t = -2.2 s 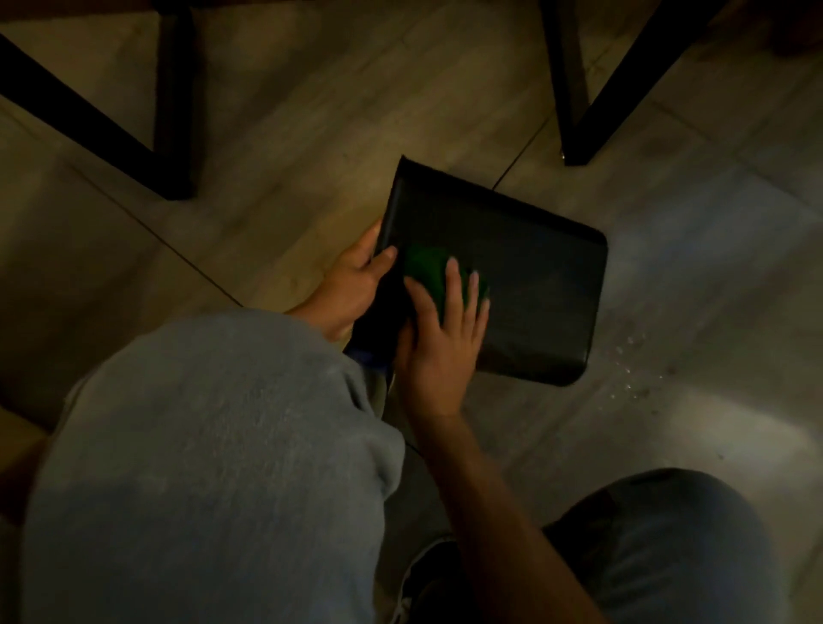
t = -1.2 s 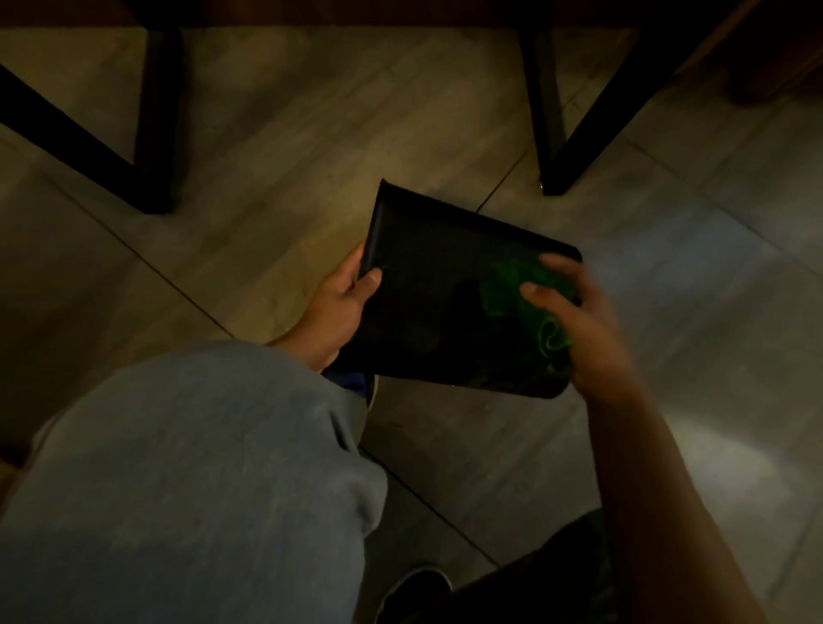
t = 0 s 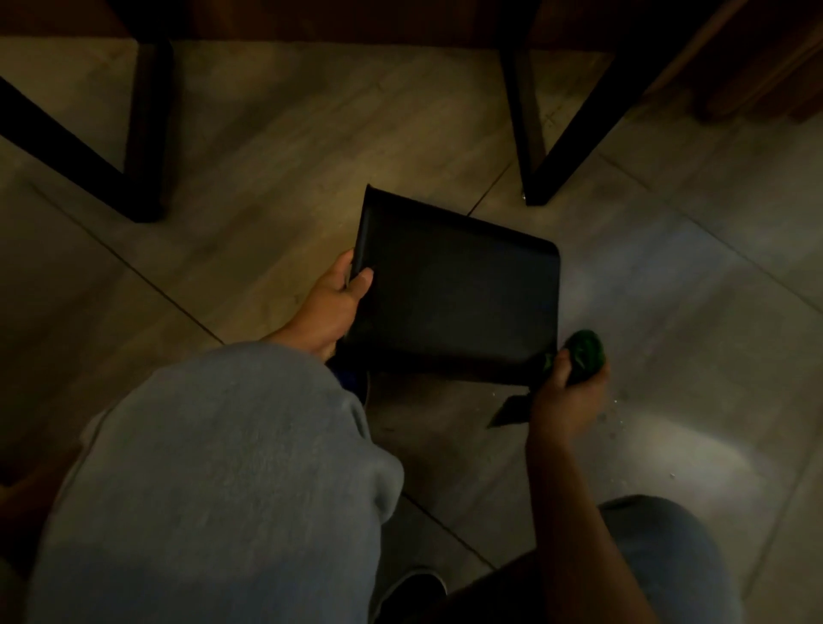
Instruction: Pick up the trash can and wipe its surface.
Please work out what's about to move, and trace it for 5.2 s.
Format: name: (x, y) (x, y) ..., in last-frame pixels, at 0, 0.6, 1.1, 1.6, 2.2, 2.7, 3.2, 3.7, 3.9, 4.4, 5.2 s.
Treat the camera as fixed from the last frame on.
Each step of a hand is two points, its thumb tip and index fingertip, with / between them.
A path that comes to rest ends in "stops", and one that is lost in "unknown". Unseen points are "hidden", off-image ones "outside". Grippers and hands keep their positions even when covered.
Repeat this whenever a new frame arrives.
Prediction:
black plastic trash can: (453, 293) (436, 318) (433, 311) (442, 307) (464, 308) (454, 343) (474, 296) (470, 331) (467, 339) (476, 331) (488, 336)
green cloth rag: (572, 363) (539, 342) (533, 345) (550, 352) (634, 337) (618, 334) (631, 279) (611, 319) (603, 333) (599, 314) (432, 303)
left hand: (372, 261)/(363, 243) (360, 284)/(363, 247) (340, 312)/(330, 265) (334, 335)/(340, 303) (416, 222)/(424, 166) (394, 252)/(403, 220) (399, 228)/(404, 184) (396, 250)/(400, 212) (395, 257)/(403, 220) (403, 251)/(409, 216) (387, 259)/(395, 223)
right hand: (564, 352)/(594, 353) (519, 346)/(573, 336) (510, 345)/(567, 343) (530, 347)/(576, 349) (623, 323)/(639, 330) (600, 327)/(641, 330) (609, 279)/(652, 275) (595, 334)/(645, 312) (589, 345)/(630, 334) (591, 323)/(619, 285) (399, 313)/(410, 264)

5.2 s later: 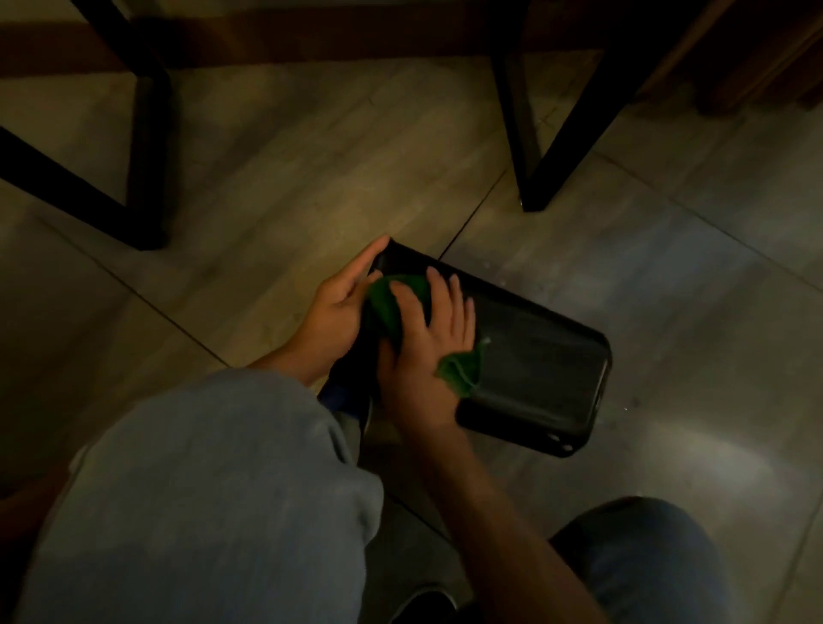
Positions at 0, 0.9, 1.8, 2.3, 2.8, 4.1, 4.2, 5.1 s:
black plastic trash can: (482, 354) (473, 349) (463, 308) (475, 315) (474, 310) (483, 294) (483, 297) (466, 282)
green cloth rag: (422, 324) (446, 306) (507, 279) (483, 220) (448, 256) (444, 332) (438, 330) (562, 320)
left hand: (377, 281)/(383, 244) (367, 276)/(371, 241) (395, 242)/(415, 188) (424, 224)/(444, 190) (405, 221)/(415, 191) (409, 223)/(416, 188) (404, 224)/(411, 188) (386, 210)/(387, 177)
right hand: (389, 336)/(399, 286) (418, 316)/(447, 268) (496, 272)/(536, 233) (464, 218)/(509, 171) (425, 264)/(466, 217) (419, 348)/(474, 299) (413, 347)/(464, 295) (564, 321)/(610, 302)

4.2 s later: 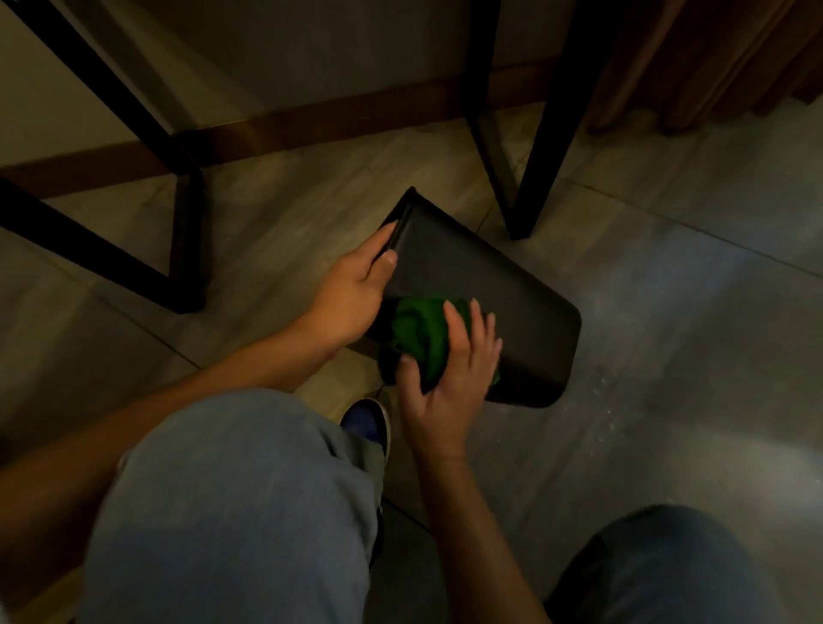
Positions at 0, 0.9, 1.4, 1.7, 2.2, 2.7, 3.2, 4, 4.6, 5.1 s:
black plastic trash can: (465, 306) (447, 295) (467, 304) (462, 295) (450, 300) (447, 306) (443, 296) (429, 298) (398, 284) (405, 298)
green cloth rag: (428, 337) (545, 322) (499, 342) (602, 333) (566, 316) (389, 349) (553, 327) (459, 347) (510, 323) (494, 292)
left hand: (389, 253)/(393, 224) (374, 244)/(374, 218) (380, 265)/(382, 243) (377, 250)/(376, 227) (377, 250)/(373, 227) (357, 258)/(369, 240) (368, 252)/(377, 229) (348, 258)/(352, 238) (418, 226)/(417, 162) (428, 233)/(434, 187)
right hand: (408, 354)/(447, 305) (544, 322)/(587, 302) (490, 344)/(529, 323) (594, 334)/(628, 321) (569, 308)/(594, 291) (392, 378)/(390, 328) (567, 322)/(586, 293) (450, 351)/(464, 316) (508, 296)/(508, 263) (478, 246)/(461, 191)

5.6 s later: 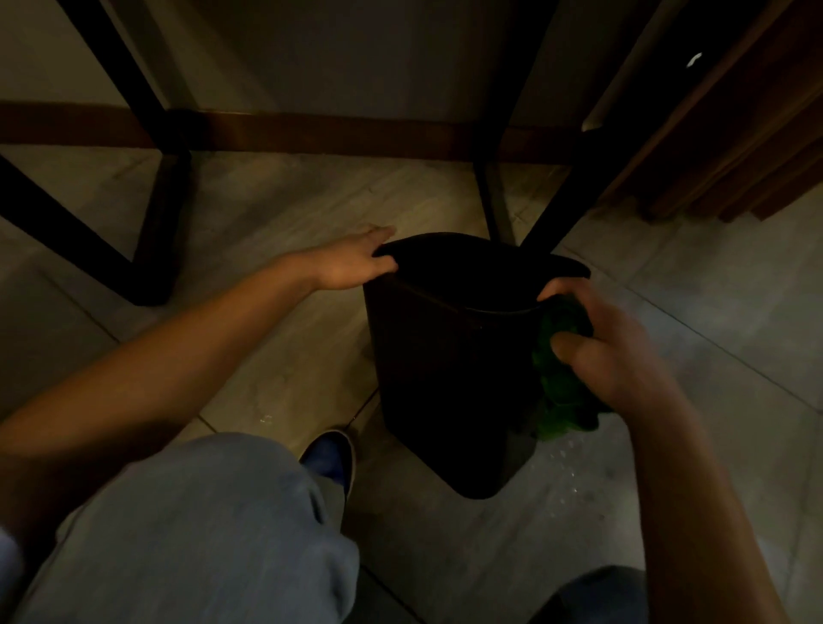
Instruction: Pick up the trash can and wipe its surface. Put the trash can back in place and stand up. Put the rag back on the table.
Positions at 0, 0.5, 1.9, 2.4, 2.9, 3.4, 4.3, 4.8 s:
black plastic trash can: (465, 358) (459, 360) (441, 322) (424, 328) stops
green cloth rag: (563, 371) (571, 395) (555, 395) (577, 404) (531, 285) (486, 269) hidden hidden
left hand: (395, 263)/(395, 226) (371, 294)/(343, 308) (349, 317)/(341, 255) (358, 263)/(360, 235) (521, 231)/(540, 289) (492, 253)/(490, 211) unknown
right hand: (551, 336)/(535, 298) (536, 321)/(543, 326) (554, 316)/(561, 274) (614, 332)/(630, 318) (523, 243)/(601, 190) (530, 287)/(526, 273) unknown

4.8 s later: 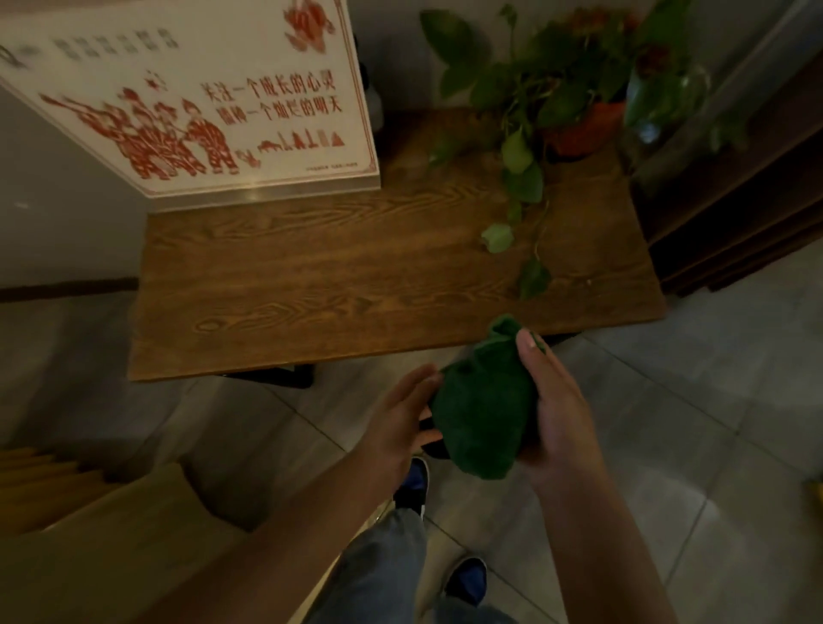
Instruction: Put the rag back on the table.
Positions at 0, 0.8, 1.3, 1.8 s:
green cloth rag: (486, 401) (422, 282) (403, 269) (398, 264)
left hand: (442, 373)/(445, 367) (384, 272)/(377, 272) (368, 264)/(357, 260) (360, 262)/(330, 238)
right hand: (514, 339)/(490, 335) (441, 250)/(446, 238) (428, 244)/(445, 221) (421, 248)/(456, 230)

